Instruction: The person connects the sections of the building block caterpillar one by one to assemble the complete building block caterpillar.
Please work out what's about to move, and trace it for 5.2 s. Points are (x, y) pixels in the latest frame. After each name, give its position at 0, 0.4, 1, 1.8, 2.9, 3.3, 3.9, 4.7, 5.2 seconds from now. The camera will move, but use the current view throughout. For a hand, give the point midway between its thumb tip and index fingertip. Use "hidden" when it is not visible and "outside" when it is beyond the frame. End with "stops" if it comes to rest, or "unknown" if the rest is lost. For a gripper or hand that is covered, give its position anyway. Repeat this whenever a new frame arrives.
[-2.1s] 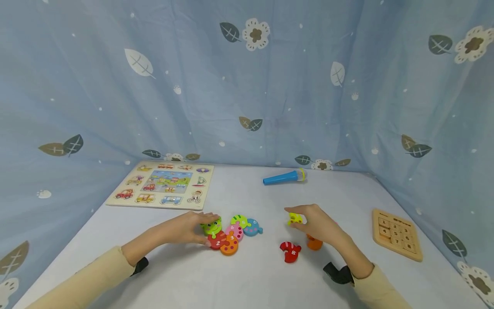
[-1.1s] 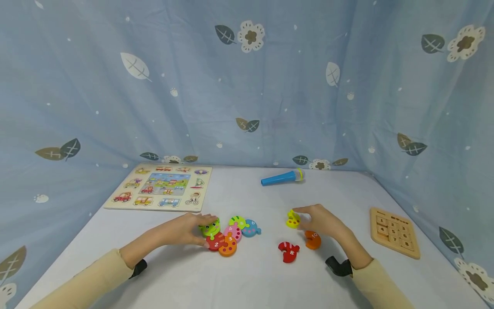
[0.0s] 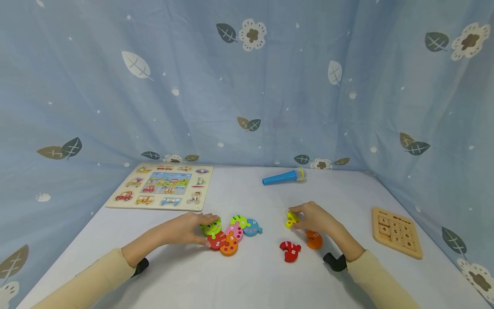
yellow caterpillar block: (292, 220) (285, 221) (269, 227) (263, 228) (262, 228) (263, 229) (262, 229) (265, 231) (263, 238)
right hand: (290, 221) (283, 222) (267, 229) (260, 230) (259, 232) (261, 230) (276, 229) (286, 254) (289, 254)

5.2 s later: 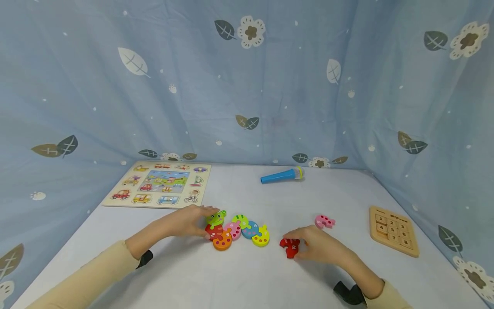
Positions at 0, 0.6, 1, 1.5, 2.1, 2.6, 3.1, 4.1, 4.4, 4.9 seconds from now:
red striped caterpillar block: (289, 247) (289, 246) (285, 237) (278, 228) (270, 226) stops
right hand: (286, 253) (287, 251) (284, 242) (276, 231) (269, 229) (266, 230) (264, 233) (296, 229) (306, 223) (316, 222)

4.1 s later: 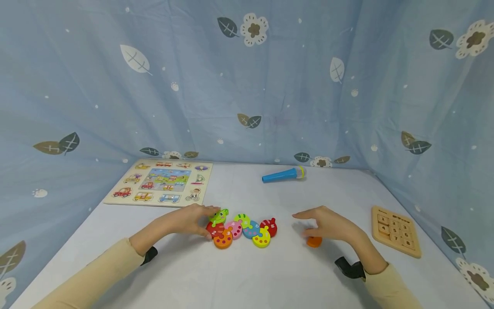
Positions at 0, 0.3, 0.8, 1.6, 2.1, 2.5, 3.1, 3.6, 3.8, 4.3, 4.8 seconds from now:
pink spotted caterpillar block: (327, 220) (327, 220) (327, 220) (326, 221) (326, 221) (324, 221) (319, 220) (309, 215) (302, 215) (285, 217) (276, 217)
right hand: (298, 229) (308, 223) (317, 222) (327, 224) (327, 224) (327, 224) (321, 223) (311, 219) (303, 219) (287, 221) (277, 219)

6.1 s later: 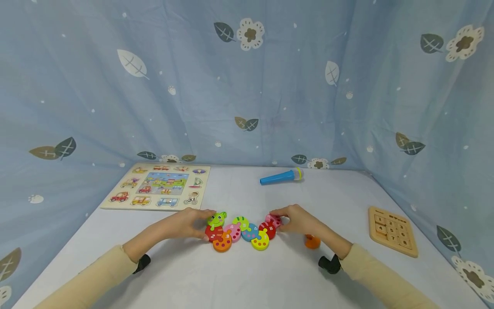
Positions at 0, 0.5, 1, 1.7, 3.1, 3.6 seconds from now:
orange caterpillar tail block: (312, 241) (312, 241) (312, 241) (312, 241) (305, 236) (294, 229)
right hand: (272, 224) (272, 224) (280, 222) (305, 233) (302, 239) (291, 233)

